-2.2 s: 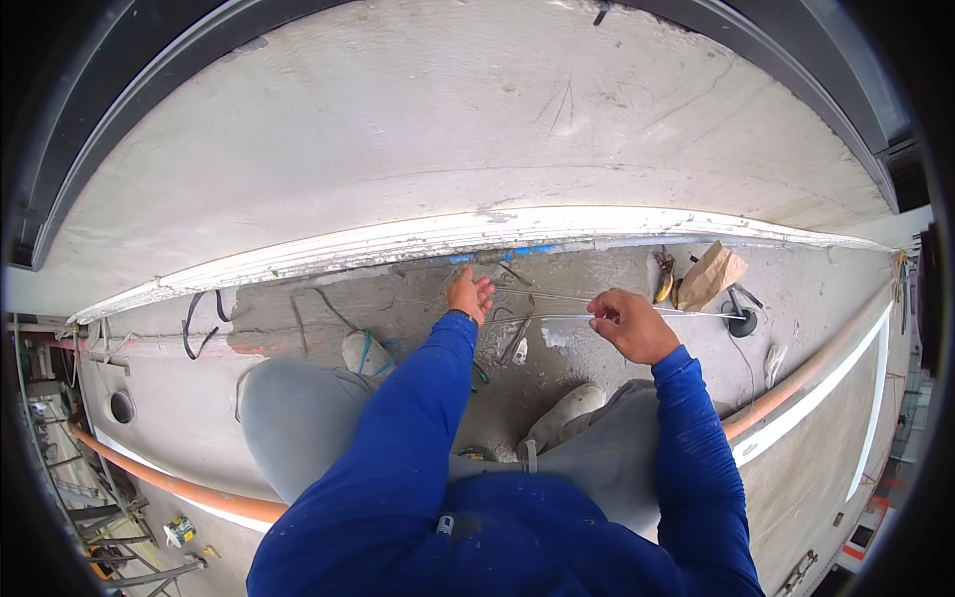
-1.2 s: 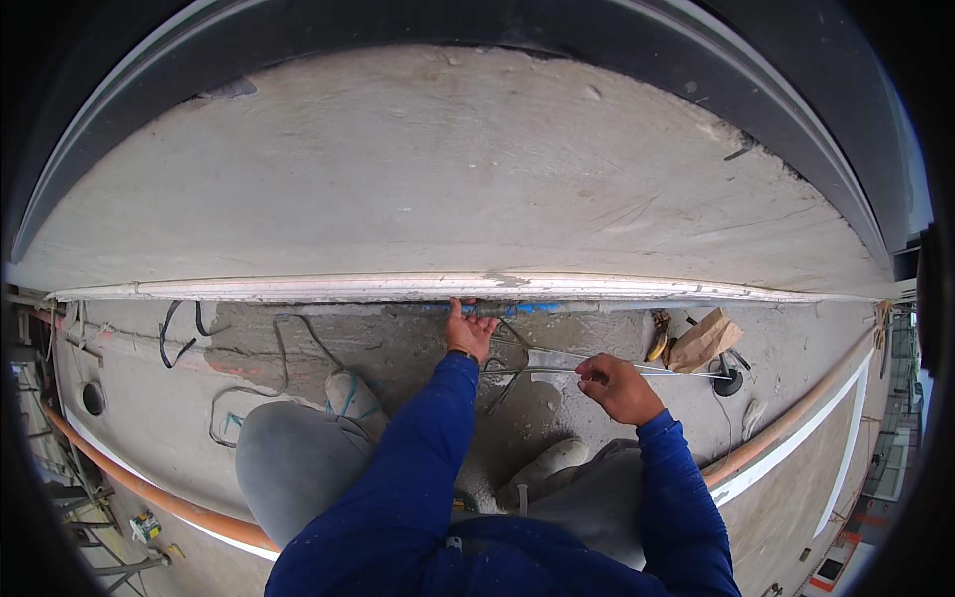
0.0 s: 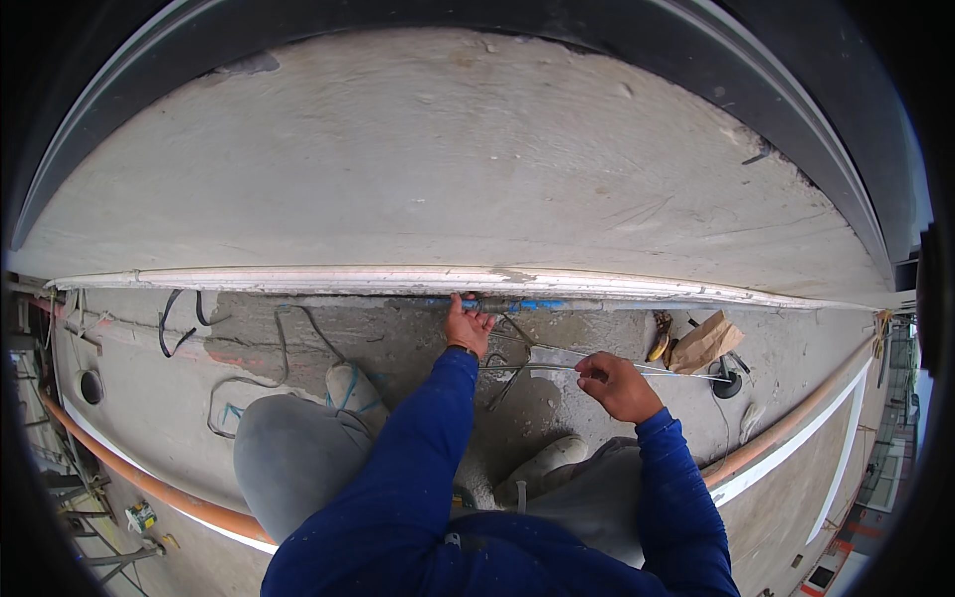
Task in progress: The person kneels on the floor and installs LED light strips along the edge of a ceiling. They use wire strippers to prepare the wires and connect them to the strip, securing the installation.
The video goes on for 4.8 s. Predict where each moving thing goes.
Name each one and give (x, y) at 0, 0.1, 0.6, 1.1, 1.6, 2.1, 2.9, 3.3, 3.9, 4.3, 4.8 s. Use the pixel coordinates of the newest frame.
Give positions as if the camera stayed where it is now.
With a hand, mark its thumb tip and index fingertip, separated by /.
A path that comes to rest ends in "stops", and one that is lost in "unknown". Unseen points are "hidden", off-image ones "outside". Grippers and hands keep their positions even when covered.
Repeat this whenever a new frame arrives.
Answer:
left hand: (450, 293)/(470, 298) (453, 293)/(472, 299) (452, 293)/(471, 299) (472, 300)/(483, 309) (499, 306)/(497, 308) (498, 305)/(498, 309) (491, 306)/(496, 316) (501, 328)/(496, 330) (430, 283)/(426, 272) (297, 303)/(301, 288) (316, 349)/(315, 335)
right hand: (582, 384)/(582, 373) (582, 384)/(583, 373) (581, 384)/(582, 373) (581, 384)/(582, 373) (580, 385)/(581, 373) (581, 385)/(581, 373) (582, 386)/(582, 375) (588, 380)/(588, 363) (602, 377)/(602, 359) (604, 388)/(603, 364) (599, 383)/(600, 359)

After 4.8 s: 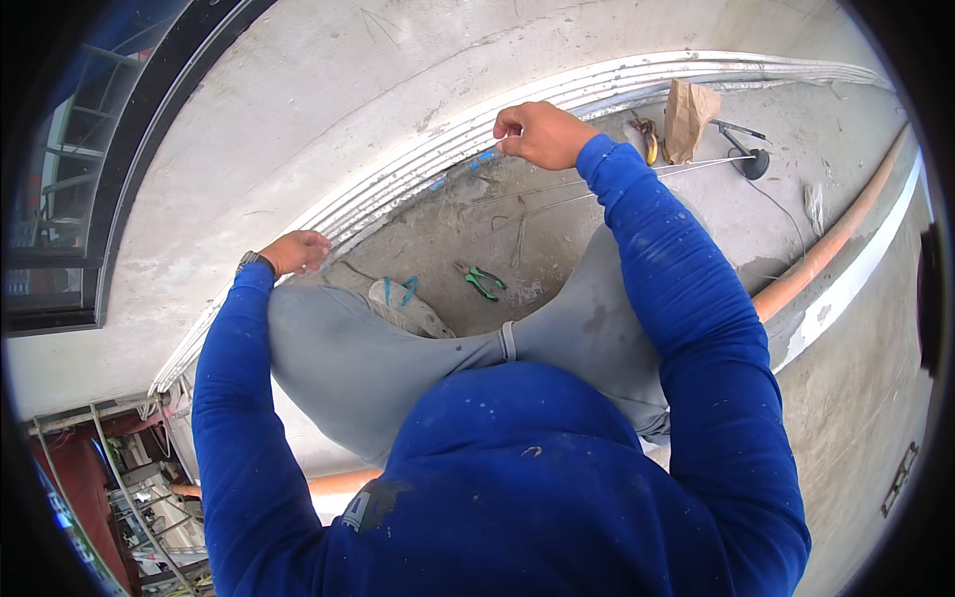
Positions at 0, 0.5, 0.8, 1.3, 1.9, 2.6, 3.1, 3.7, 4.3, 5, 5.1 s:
right hand: (500, 145)/(503, 135) (506, 145)/(507, 135) (504, 146)/(508, 136) (504, 149)/(509, 140) (506, 149)/(507, 139) (505, 150)/(507, 139) (503, 148)/(508, 139) (504, 151)/(509, 142) (507, 154)/(508, 144) (508, 167)/(508, 156) (506, 169)/(506, 158)

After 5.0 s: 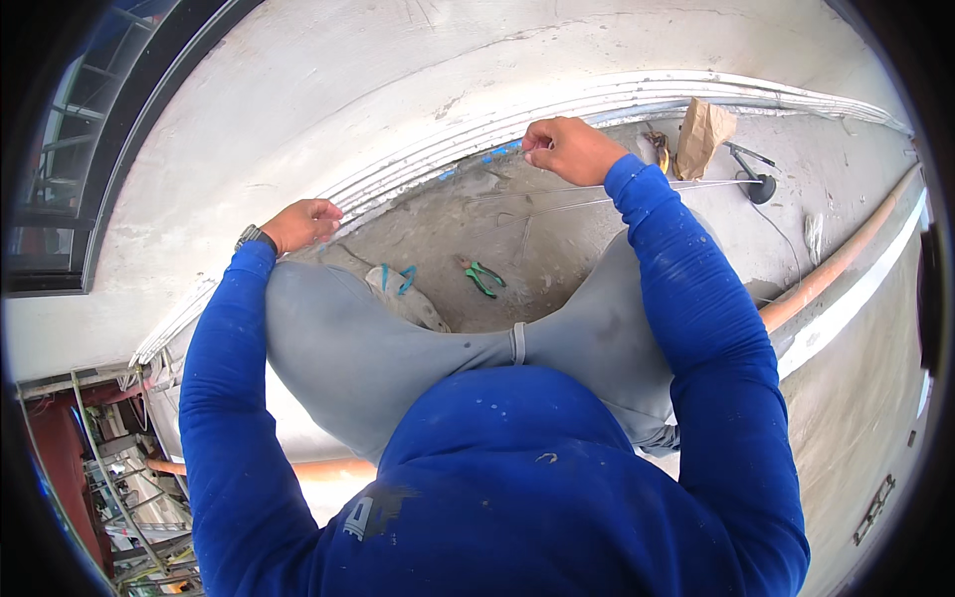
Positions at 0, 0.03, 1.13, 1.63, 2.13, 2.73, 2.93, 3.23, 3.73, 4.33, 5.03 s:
green-handled pliers: (479, 273) (479, 273) (482, 273) (472, 261) (479, 267) (431, 257) (384, 240) (365, 233) (366, 232) (470, 191) (424, 191)
left hand: (334, 226)/(337, 219) (337, 224)/(341, 216) (355, 276)/(374, 243) (364, 269)/(387, 237) (367, 268)/(388, 236) (370, 257)/(382, 230) (368, 249)/(376, 220) (366, 251)/(376, 216) (368, 251)/(376, 219) (373, 254)/(385, 224) (370, 257)/(381, 230)
right hand: (527, 159)/(527, 149) (525, 161)/(525, 151) (504, 298)/(494, 295) (489, 282)/(481, 276) (500, 287)/(502, 285) (454, 265)/(450, 265) (417, 254)/(405, 251) (392, 249)/(367, 236) (375, 247)/(369, 240) (473, 201)/(478, 213) (443, 212)/(456, 208)

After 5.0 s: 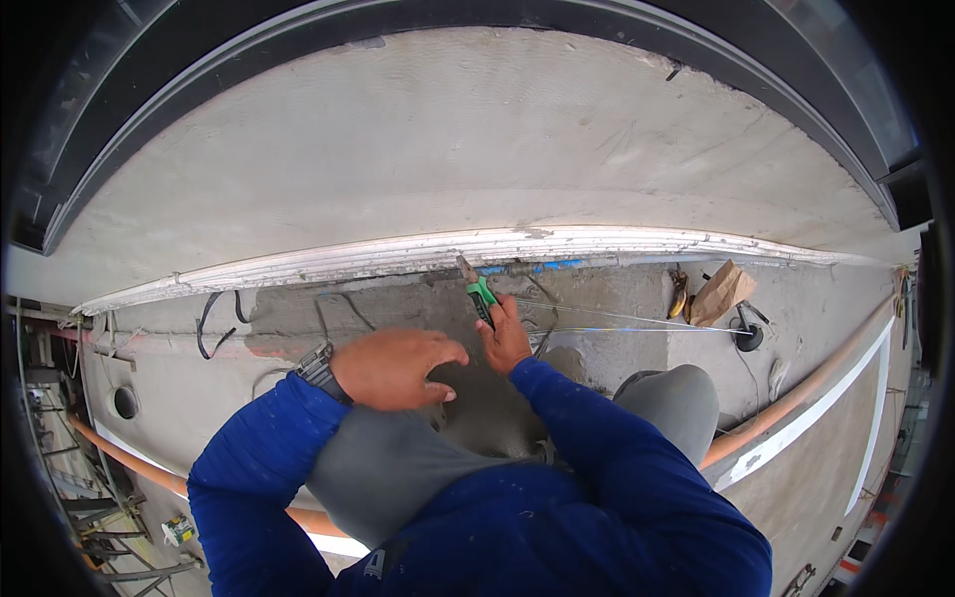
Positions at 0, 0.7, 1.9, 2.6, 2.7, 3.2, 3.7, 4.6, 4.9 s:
green-handled pliers: (479, 293) (510, 314) (516, 300) (526, 308) (521, 307) (529, 311) (517, 311) (533, 322) (490, 315)
right hand: (487, 317)/(497, 312) (505, 326)/(516, 330) (511, 314)/(518, 321) (520, 318)/(525, 331) (517, 318)/(522, 331) (518, 320)/(526, 328) (510, 326)/(521, 332) (519, 325)/(527, 336) (488, 328)/(499, 335)

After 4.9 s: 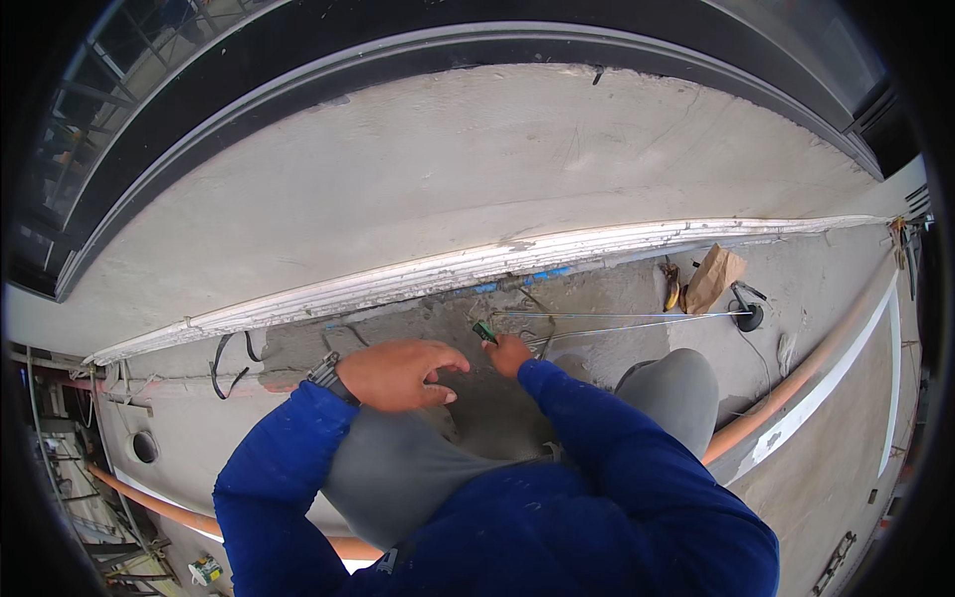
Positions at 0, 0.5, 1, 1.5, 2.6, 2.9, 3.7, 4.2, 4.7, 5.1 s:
green-handled pliers: (483, 331) (472, 324) (460, 342) (459, 365) stops
left hand: (449, 399)/(463, 369) (443, 380)/(449, 352) (432, 375)/(435, 348) stops
right hand: (483, 343)/(494, 350) (472, 335)/(481, 345) (463, 355)/(475, 358) (468, 375)/(479, 374) stops

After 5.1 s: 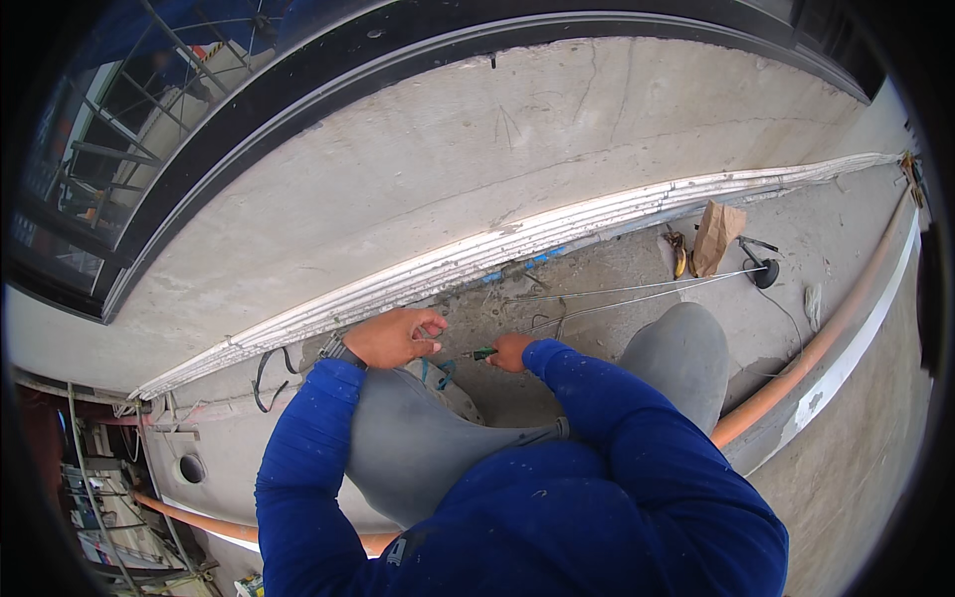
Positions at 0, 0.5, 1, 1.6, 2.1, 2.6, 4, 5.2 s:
long grey cord: hidden hidden hidden hidden hidden hidden (376, 402) (353, 317)
left hand: (436, 348)/(440, 326) (438, 349)/(441, 326) (438, 349)/(441, 325) (437, 348)/(441, 326) (439, 349)/(441, 326) (440, 348)/(442, 326) (398, 398)/(388, 394) (345, 325)/(350, 310)
right hand: (486, 361)/(501, 361) (486, 363)/(501, 364) (486, 363)/(500, 363) (486, 363)/(501, 363) (488, 362)/(501, 362) (487, 362)/(502, 362) (523, 350)/(537, 349) (376, 318)/(384, 317)

